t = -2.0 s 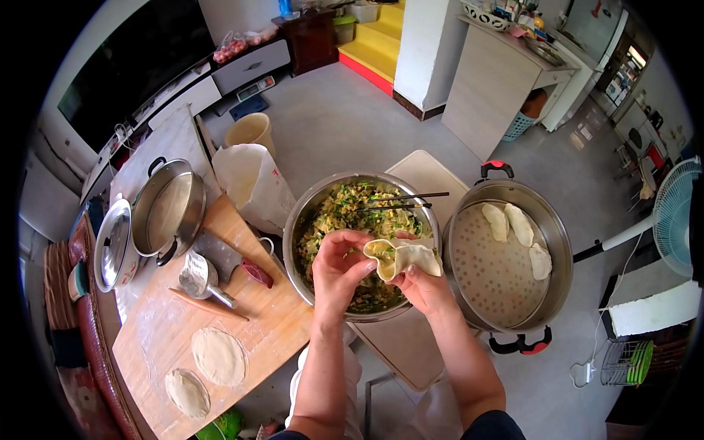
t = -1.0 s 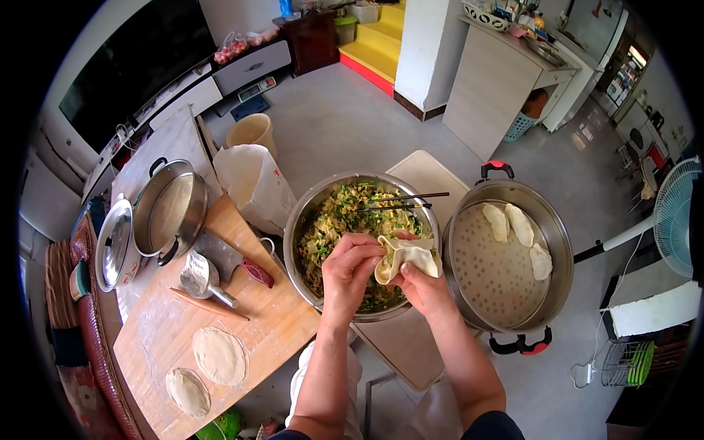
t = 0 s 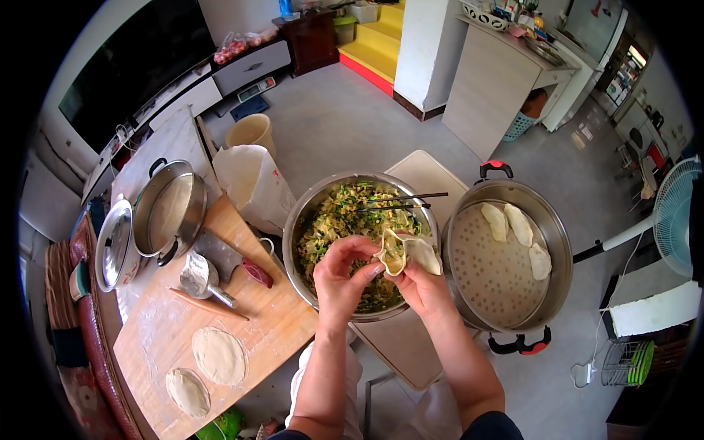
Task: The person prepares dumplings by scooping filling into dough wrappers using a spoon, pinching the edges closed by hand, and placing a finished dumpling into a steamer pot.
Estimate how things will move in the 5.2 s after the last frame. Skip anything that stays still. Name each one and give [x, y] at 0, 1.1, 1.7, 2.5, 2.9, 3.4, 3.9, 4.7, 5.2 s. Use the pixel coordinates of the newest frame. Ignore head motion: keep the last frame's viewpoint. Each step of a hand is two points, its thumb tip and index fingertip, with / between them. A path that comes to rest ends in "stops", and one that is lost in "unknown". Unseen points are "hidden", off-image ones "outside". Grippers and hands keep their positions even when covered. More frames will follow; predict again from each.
vegetable-filled dough dumpling: [406, 253] [404, 257] [407, 252] [410, 255] [412, 256] [410, 259] [411, 258] [406, 260] [400, 268]
left hand: [383, 265]/[366, 238] [375, 258]/[374, 247] [394, 277]/[385, 248] [387, 265]/[379, 255] [386, 265]/[387, 254] [385, 264]/[371, 241] [385, 263]/[372, 243] [376, 263]/[378, 252] [369, 269]/[362, 258]
right hand: [407, 261]/[400, 232] [401, 264]/[396, 233] [403, 262]/[399, 231] [407, 266]/[400, 233] [403, 267]/[399, 233] [407, 268]/[397, 236] [410, 267]/[401, 232] [398, 272]/[394, 240] [386, 289]/[382, 248]

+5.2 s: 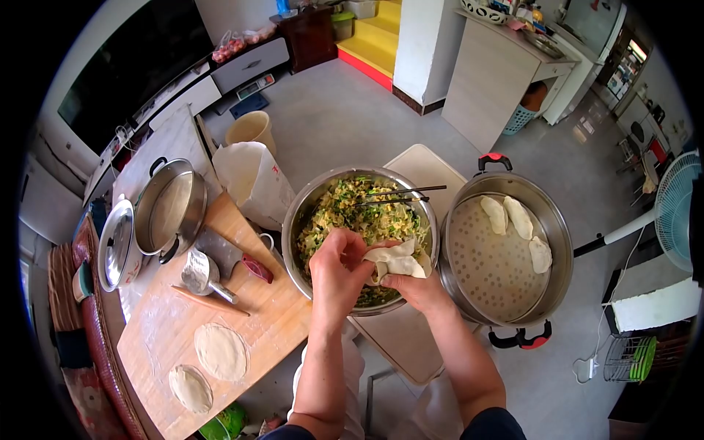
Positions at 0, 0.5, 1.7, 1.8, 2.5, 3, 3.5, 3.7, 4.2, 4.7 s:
vegetable-filled dough dumpling: [397, 261] [400, 256] [405, 255] [405, 255] [407, 251] stops
left hand: [366, 263]/[359, 251] [360, 254]/[357, 245] [376, 258]/[376, 250] [376, 258]/[377, 245] [390, 262]/[383, 239] [382, 257]/[378, 246] [393, 260]/[384, 243] [402, 263]/[388, 241] [397, 261]/[388, 242] [386, 256]/[384, 246]
right hand: [383, 282]/[379, 242] [399, 266]/[387, 237] [394, 267]/[390, 236] [393, 269]/[390, 237] [406, 261]/[399, 230] [401, 263]/[393, 232] [404, 258]/[400, 228] [403, 255]/[402, 229] [402, 255]/[403, 228] [396, 259]/[398, 230]

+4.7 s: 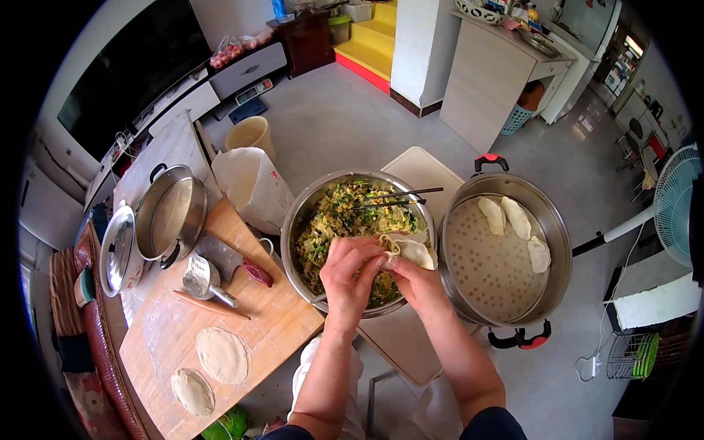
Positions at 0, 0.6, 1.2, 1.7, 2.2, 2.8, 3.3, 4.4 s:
vegetable-filled dough dumpling: [407, 251] [404, 255] [405, 254] [407, 250] [403, 249] [388, 250] [376, 251] [376, 257]
left hand: [382, 258]/[379, 249] [378, 258]/[365, 235] [403, 274]/[392, 235] [398, 266]/[392, 252] [393, 266]/[368, 234] [390, 267]/[376, 227] [383, 262]/[372, 233] [391, 267]/[384, 238]
right hand: [392, 261]/[394, 233] [391, 263]/[390, 233] [398, 268]/[393, 234] [401, 264]/[396, 233] [398, 259]/[393, 230] [382, 262]/[392, 227] [388, 259]/[396, 225] [392, 261]/[391, 251]

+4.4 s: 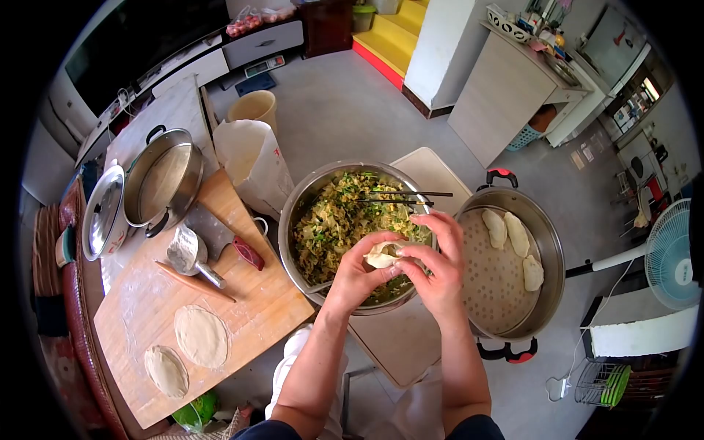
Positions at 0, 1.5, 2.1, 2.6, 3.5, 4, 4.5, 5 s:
right hand: [403, 262]/[406, 252] [407, 256]/[412, 246] [405, 262]/[408, 250] [403, 265]/[405, 256] [404, 259]/[403, 253] [401, 260]/[402, 252] [395, 255]/[392, 243] [388, 255]/[388, 242]

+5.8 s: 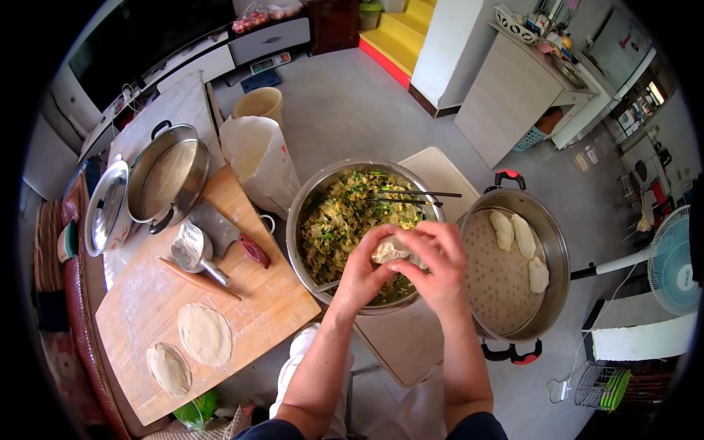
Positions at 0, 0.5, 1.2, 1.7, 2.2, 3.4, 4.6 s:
vegetable-filled dough dumpling: [393, 251] [385, 238] [396, 251] [392, 251] [391, 251] [362, 252] [372, 254]
left hand: [403, 263]/[395, 228] [364, 248]/[364, 217] [390, 272]/[387, 233] [371, 260]/[378, 237] [372, 252]/[378, 237] [375, 271]/[370, 232] [367, 277]/[361, 240]
right hand: [399, 262]/[406, 232] [396, 272]/[408, 220] [410, 274]/[419, 225] [395, 272]/[404, 235] [392, 270]/[402, 233] [384, 251]/[376, 235] [421, 252]/[419, 233]

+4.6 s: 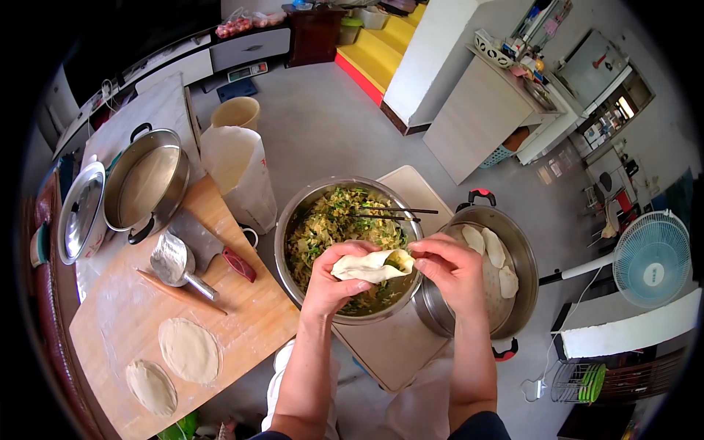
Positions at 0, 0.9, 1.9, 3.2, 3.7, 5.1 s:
vegetable-filled dough dumpling: [373, 266] [384, 270] stops
left hand: [369, 287]/[362, 254] [380, 290]/[377, 259] [386, 283]/[382, 254] [393, 283]/[391, 257] [394, 284]/[391, 258] [401, 281]/[392, 254]
right hand: [416, 263]/[415, 247] [420, 272]/[418, 254] [417, 274]/[422, 259] [418, 268]/[423, 261] [415, 272]/[418, 261] [403, 269]/[406, 259]

